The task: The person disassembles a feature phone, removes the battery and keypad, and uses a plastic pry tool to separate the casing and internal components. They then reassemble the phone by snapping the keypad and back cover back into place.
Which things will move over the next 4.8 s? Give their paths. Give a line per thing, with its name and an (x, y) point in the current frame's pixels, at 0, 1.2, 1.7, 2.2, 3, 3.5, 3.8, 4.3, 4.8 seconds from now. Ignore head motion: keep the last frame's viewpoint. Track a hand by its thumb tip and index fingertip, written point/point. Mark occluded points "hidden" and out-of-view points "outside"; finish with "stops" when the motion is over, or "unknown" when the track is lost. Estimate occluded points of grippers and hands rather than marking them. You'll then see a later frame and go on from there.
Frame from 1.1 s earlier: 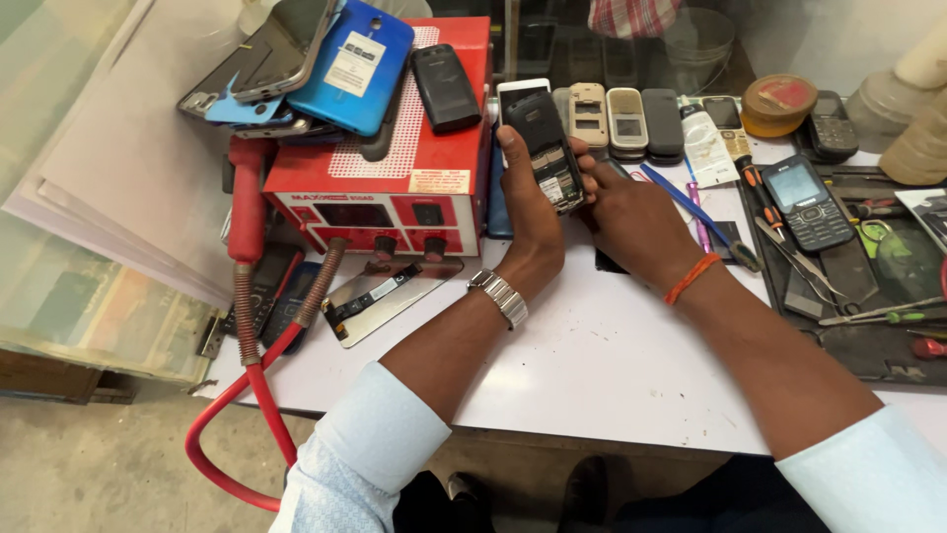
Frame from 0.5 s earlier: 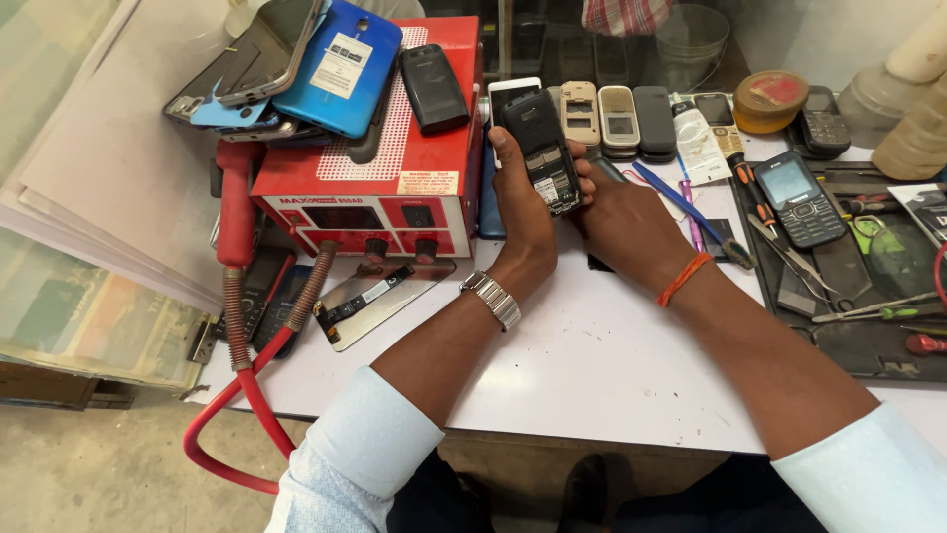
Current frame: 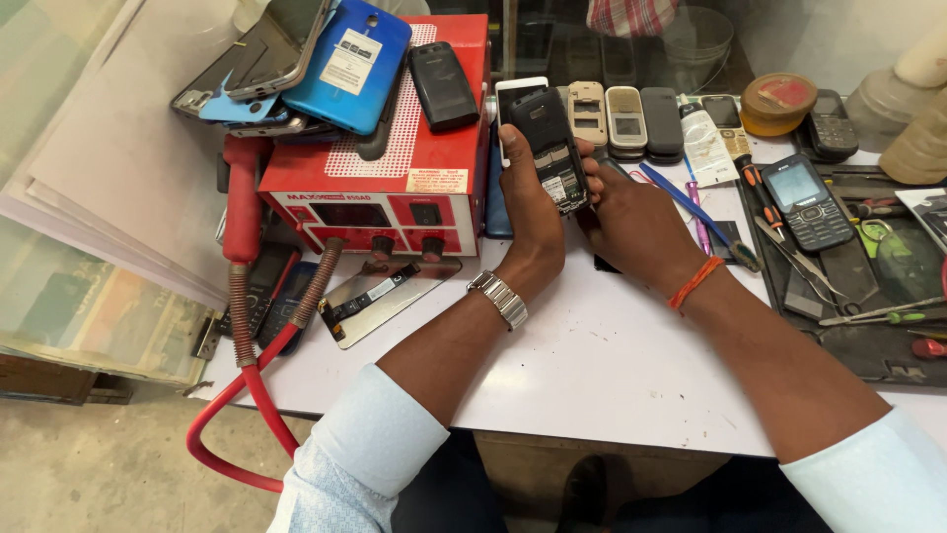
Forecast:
black feature phone with open back: (549, 151) (574, 165) (603, 146) (619, 137) (580, 170) (587, 180) (596, 180) stops
left hand: (501, 131)/(584, 151) (530, 132)/(605, 169) (568, 132)/(598, 172) (591, 115)/(615, 168) (537, 139)/(607, 171) (544, 149)/(614, 188) (551, 153)/(621, 189) (559, 152)/(621, 185) (563, 153)/(621, 187)
right hand: (588, 220)/(591, 200) (624, 156)/(630, 150) unknown

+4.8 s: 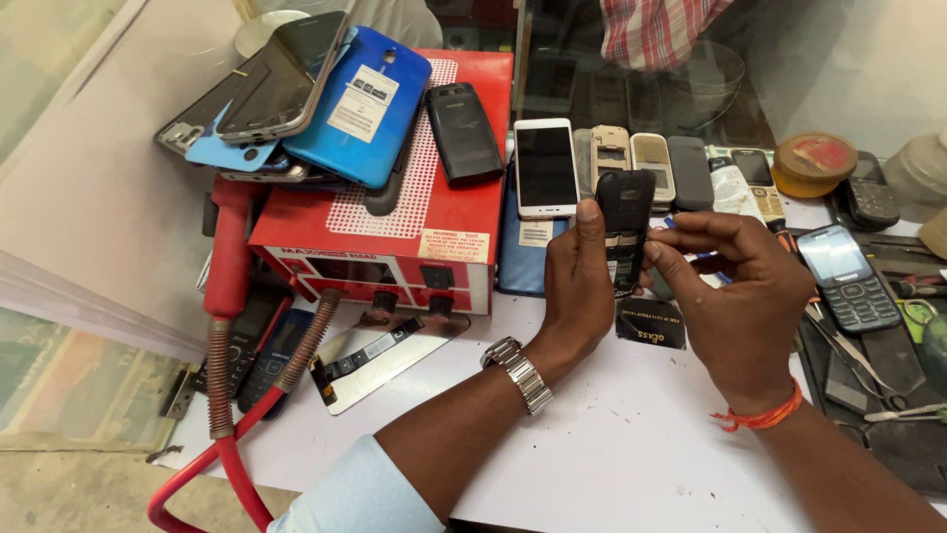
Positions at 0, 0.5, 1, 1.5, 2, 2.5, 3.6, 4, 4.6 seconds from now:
black feature phone with open back: (624, 231) (629, 229) (638, 229) (646, 231) (646, 231) (618, 236) (619, 237) (616, 234) (583, 211)
small thin pry pick: (651, 234) hidden hidden hidden hidden hidden (647, 226) (651, 220) (762, 204)
left hand: (586, 206)/(644, 241) (592, 204)/(644, 241) (605, 203)/(650, 250) (622, 213)/(649, 253) (614, 206)/(649, 255) (580, 189)/(643, 244) (582, 197)/(643, 241) (577, 193)/(644, 241) (539, 176)/(617, 215)
right hand: (657, 248)/(680, 220) (657, 250)/(680, 219) (662, 248)/(682, 215) (667, 253)/(675, 217) (665, 255)/(672, 225) (652, 249)/(647, 235) (652, 242)/(648, 235) (671, 222)/(656, 230) (748, 214)/(760, 208)

